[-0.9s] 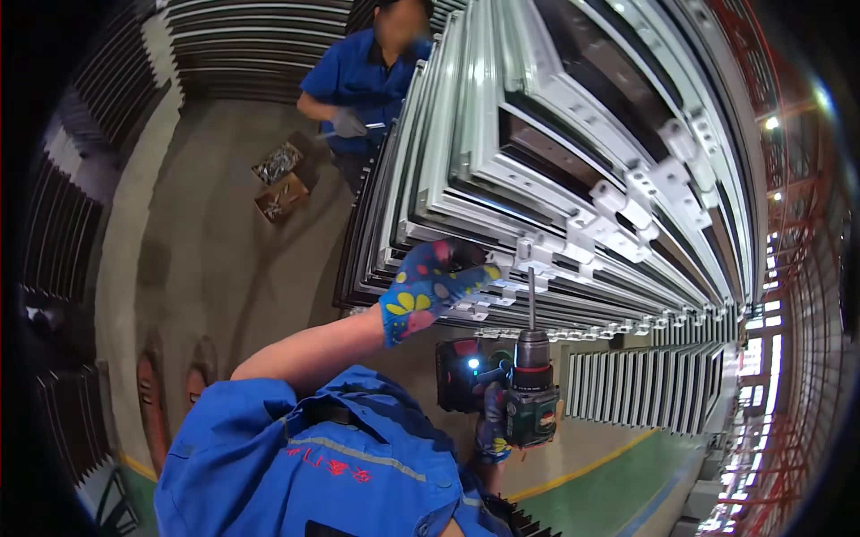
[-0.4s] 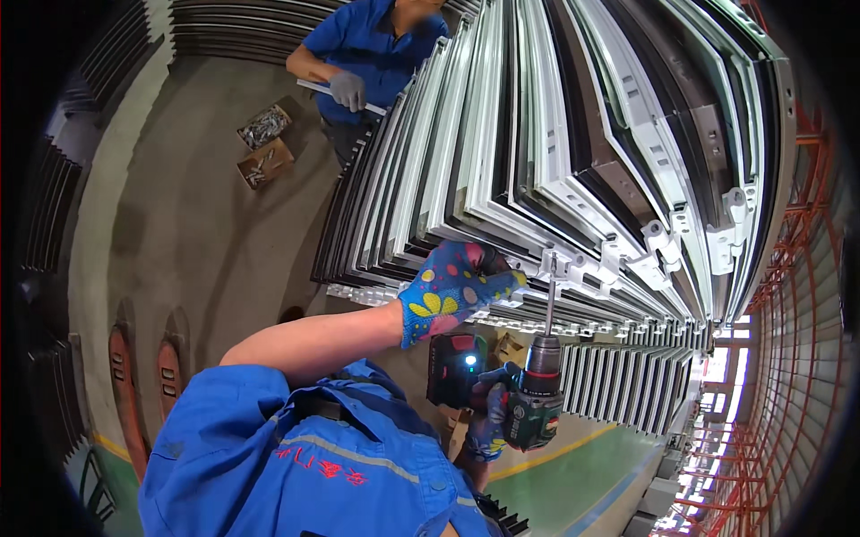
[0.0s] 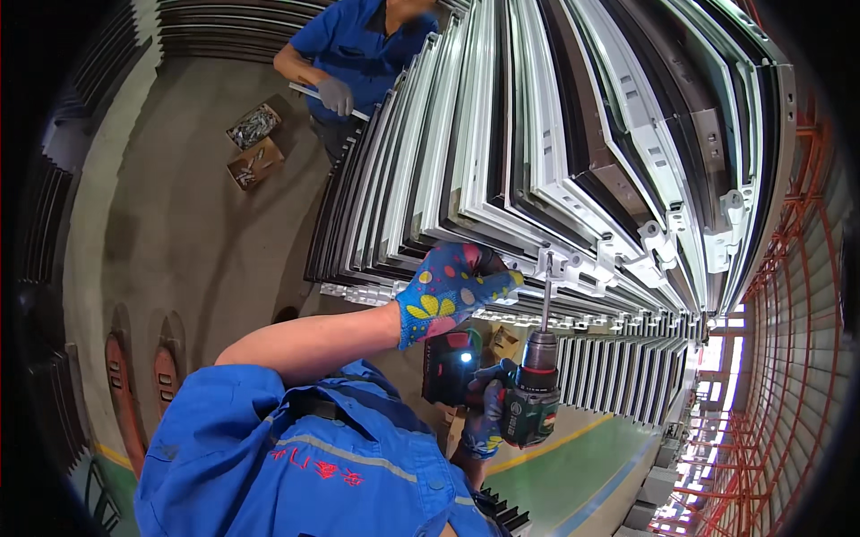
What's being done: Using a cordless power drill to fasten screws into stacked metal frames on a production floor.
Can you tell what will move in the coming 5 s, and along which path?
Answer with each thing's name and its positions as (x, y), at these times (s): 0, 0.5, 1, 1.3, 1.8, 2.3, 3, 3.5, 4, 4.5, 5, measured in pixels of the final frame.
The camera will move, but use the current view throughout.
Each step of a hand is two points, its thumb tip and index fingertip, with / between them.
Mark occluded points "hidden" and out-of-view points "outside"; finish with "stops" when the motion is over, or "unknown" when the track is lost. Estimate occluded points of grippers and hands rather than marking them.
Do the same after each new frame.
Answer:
green cordless power drill: (529, 397) (535, 401) (536, 398) (552, 409) (558, 407) (543, 403) (548, 407) (528, 400) (517, 393) (499, 407) (471, 427)
left hand: (511, 283)/(502, 284) (511, 281)/(502, 283) (512, 285)/(504, 287) (505, 287)/(497, 282) (509, 292)/(500, 282) (502, 285)/(496, 278) (507, 290)/(499, 281) (494, 281)/(497, 276) (369, 341)/(375, 342) (388, 360)/(395, 361) (410, 338)/(415, 340)
right hand: (498, 377)/(498, 367) (500, 383)/(509, 365) (500, 384)/(505, 370) (510, 395)/(519, 379) (516, 397)/(521, 387) (504, 392)/(513, 377) (506, 395)/(511, 384) (489, 387)/(508, 376) (497, 388)/(509, 376) (490, 413)/(495, 392) (457, 436)/(460, 424)

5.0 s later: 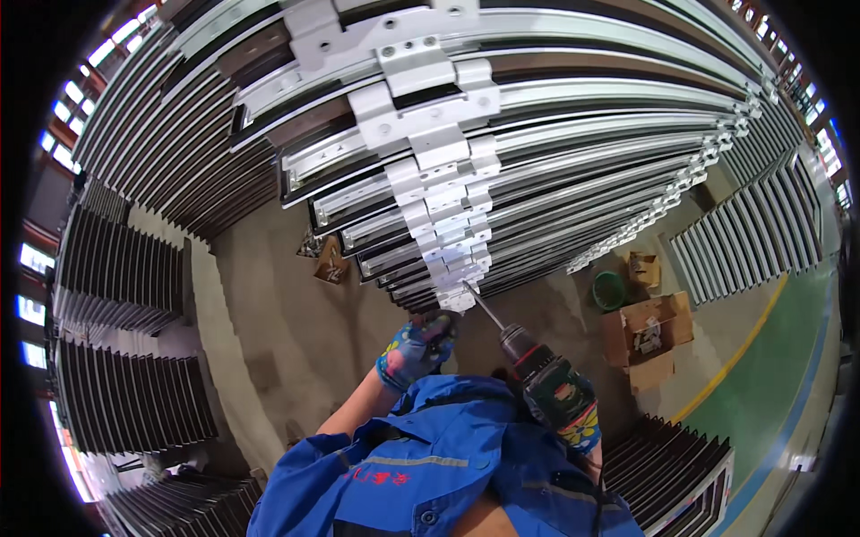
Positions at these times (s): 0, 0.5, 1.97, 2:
green cordless power drill: (548, 380) (552, 392) (542, 367) (542, 362)
left hand: (443, 321)/(455, 319) (451, 302)/(458, 303) (448, 241)/(439, 228) (448, 238)/(439, 222)
right hand: (536, 395)/(531, 381) (551, 398)/(547, 399) (526, 379)/(532, 353) (524, 376)/(530, 350)

